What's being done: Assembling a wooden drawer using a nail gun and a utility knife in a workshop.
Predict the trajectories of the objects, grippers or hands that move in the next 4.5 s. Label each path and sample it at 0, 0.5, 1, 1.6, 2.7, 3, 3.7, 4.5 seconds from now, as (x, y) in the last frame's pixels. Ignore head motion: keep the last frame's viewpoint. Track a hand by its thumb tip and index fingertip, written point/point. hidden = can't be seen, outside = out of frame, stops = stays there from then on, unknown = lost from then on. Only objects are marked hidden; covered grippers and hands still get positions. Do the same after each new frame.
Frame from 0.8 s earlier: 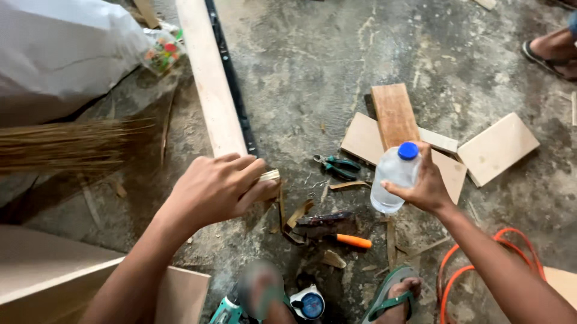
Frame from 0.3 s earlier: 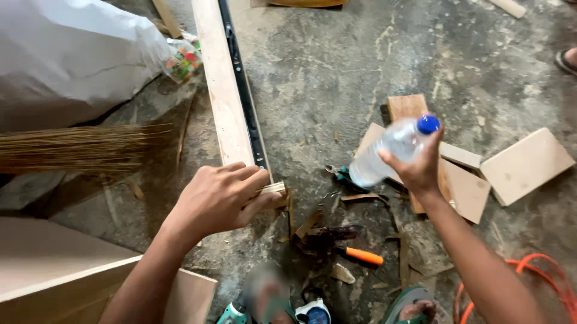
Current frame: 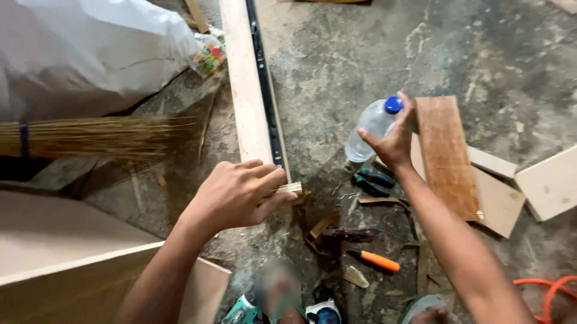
red utility knife: (352, 235) (352, 235) (345, 225) (323, 220) (330, 208) (322, 213) (354, 216) (412, 209)
wooden drawer with black slide rail: (258, 103) (258, 111) (258, 112) (280, 92) (296, 90) (292, 88) (294, 98) (301, 104)
left hand: (293, 198)/(272, 191) (291, 197)/(272, 189) (291, 195)/(273, 188) (298, 193)/(271, 191) (304, 196)/(284, 189) (302, 196)/(282, 190) (297, 200)/(283, 177) (295, 196)/(287, 181)
right hand: (361, 129)/(406, 92) (369, 177)/(392, 156) (357, 240)/(357, 226) (312, 235)/(299, 235) (322, 219)/(303, 226) (311, 229)/(302, 236) (314, 225)/(317, 216) (357, 206)/(361, 192)

